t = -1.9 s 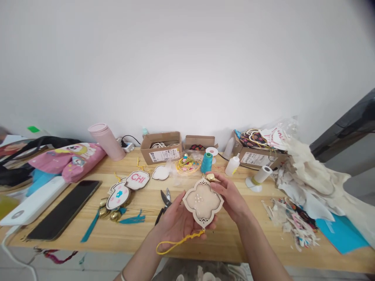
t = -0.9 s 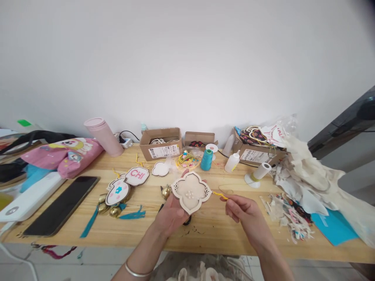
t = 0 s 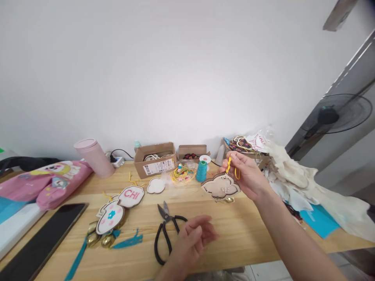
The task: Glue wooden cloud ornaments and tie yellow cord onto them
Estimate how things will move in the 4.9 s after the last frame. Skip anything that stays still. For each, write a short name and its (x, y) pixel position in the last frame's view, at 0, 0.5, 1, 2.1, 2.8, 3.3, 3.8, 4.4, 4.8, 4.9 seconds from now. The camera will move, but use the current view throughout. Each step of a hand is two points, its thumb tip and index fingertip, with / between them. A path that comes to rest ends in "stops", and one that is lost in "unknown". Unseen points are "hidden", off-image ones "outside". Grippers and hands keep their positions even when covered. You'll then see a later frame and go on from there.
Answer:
wooden ornament with yellow loop, bell and tassel: (221, 186) (211, 193) (202, 186) (200, 198) (160, 198) (147, 196) (104, 219) (115, 208) stops
left hand: (200, 223)/(206, 213) (206, 191)/(204, 177) (197, 185)/(196, 175) (198, 178)/(201, 179) (155, 173)/(158, 175) (146, 174)/(147, 175) (112, 194)/(110, 195) (120, 189)/(120, 183) (125, 220)/(101, 209) (129, 223)/(107, 212)
right hand: (230, 156)/(229, 159) (217, 158)/(216, 160) (218, 178)/(204, 180) (213, 191)/(209, 198) (181, 222)/(170, 221) (160, 242)/(156, 241) (91, 274)/(97, 271) (113, 253)/(118, 238) unknown

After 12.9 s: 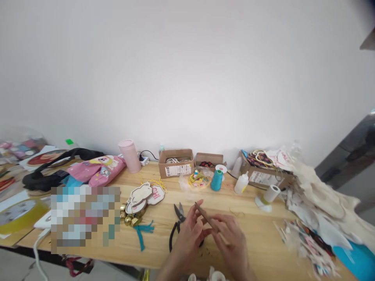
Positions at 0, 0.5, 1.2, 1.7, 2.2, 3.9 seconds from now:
plain wooden cloud ornament: (206, 216) (226, 215) (202, 240) (200, 239) (202, 234) (205, 226)
black-handled scissors: (181, 219) (184, 218) (169, 210) stops
left hand: (201, 216)/(203, 200) (200, 244)/(205, 237) (207, 226)/(205, 222) (204, 224)/(202, 222) (204, 226)/(199, 220) (211, 241)/(202, 214)
right hand: (213, 223)/(209, 218) (231, 225)/(228, 220) (219, 243)/(214, 240) (219, 202)/(218, 204) outside (197, 170)/(197, 173)

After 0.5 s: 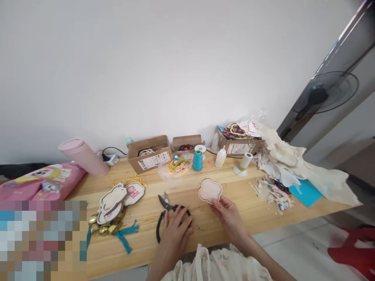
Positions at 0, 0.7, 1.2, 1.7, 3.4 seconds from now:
plain wooden cloud ornament: (210, 191) (191, 221) (189, 221) (190, 216) (192, 208)
black-handled scissors: (169, 208) (152, 205) stops
left hand: (188, 226)/(193, 218) (192, 208)/(190, 205) (190, 208)/(188, 206) (189, 209)/(185, 204) (198, 220)/(187, 199)
right hand: (214, 200)/(211, 197) (206, 219)/(201, 217) (202, 181)/(201, 184) (271, 231)/(267, 228) (175, 157)/(176, 160)

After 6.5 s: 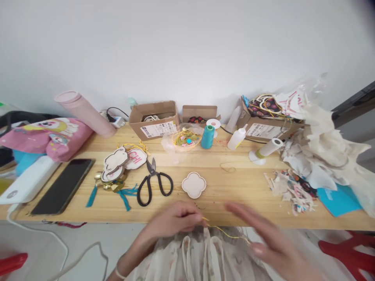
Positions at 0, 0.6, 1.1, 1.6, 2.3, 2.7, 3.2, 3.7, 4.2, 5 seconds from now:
plain wooden cloud ornament: (193, 185) (200, 184) (199, 184) (197, 184) (204, 181) (205, 181) (205, 189) (203, 195) (203, 195) (205, 189)
length of yellow cord: (221, 231) (235, 191) (234, 191) (231, 188) (226, 183) (227, 179) (225, 185) (222, 189) (217, 186) (224, 187)
left hand: (199, 217)/(203, 230) (205, 200)/(199, 169) unknown
right hand: (250, 231)/(241, 213) (233, 193)/(225, 194) (231, 195)/(225, 195) unknown

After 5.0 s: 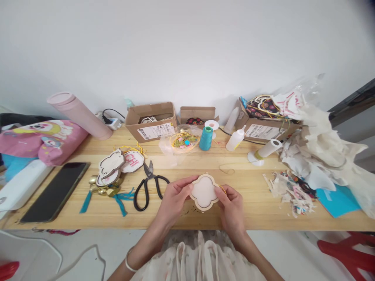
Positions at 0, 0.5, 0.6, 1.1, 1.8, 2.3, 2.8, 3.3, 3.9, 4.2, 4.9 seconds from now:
plain wooden cloud ornament: (204, 192) (207, 194) (211, 195) (216, 197) (211, 189) (210, 178) (210, 179) (210, 178) (210, 178) (211, 177) (212, 174)
length of yellow cord: (223, 190) (225, 189) (224, 185) (228, 187) (234, 216) (235, 207) stops
left hand: (195, 183)/(199, 177) (201, 183)/(203, 178) (203, 185)/(206, 179) (211, 185)/(214, 180) (207, 177)/(208, 173) (207, 169)/(206, 166) (208, 171)/(207, 167) (207, 170)/(207, 166) (207, 169)/(208, 166) (207, 170)/(208, 165) (207, 168)/(208, 162)
right hand: (215, 188)/(217, 197) (217, 187)/(214, 189) (218, 184)/(213, 184) (224, 185)/(217, 184) (216, 178)/(213, 181) (212, 167)/(210, 172) (212, 169)/(210, 173) (213, 168)/(211, 173) (213, 168)/(213, 174) (214, 167)/(212, 171) (216, 164)/(212, 168)

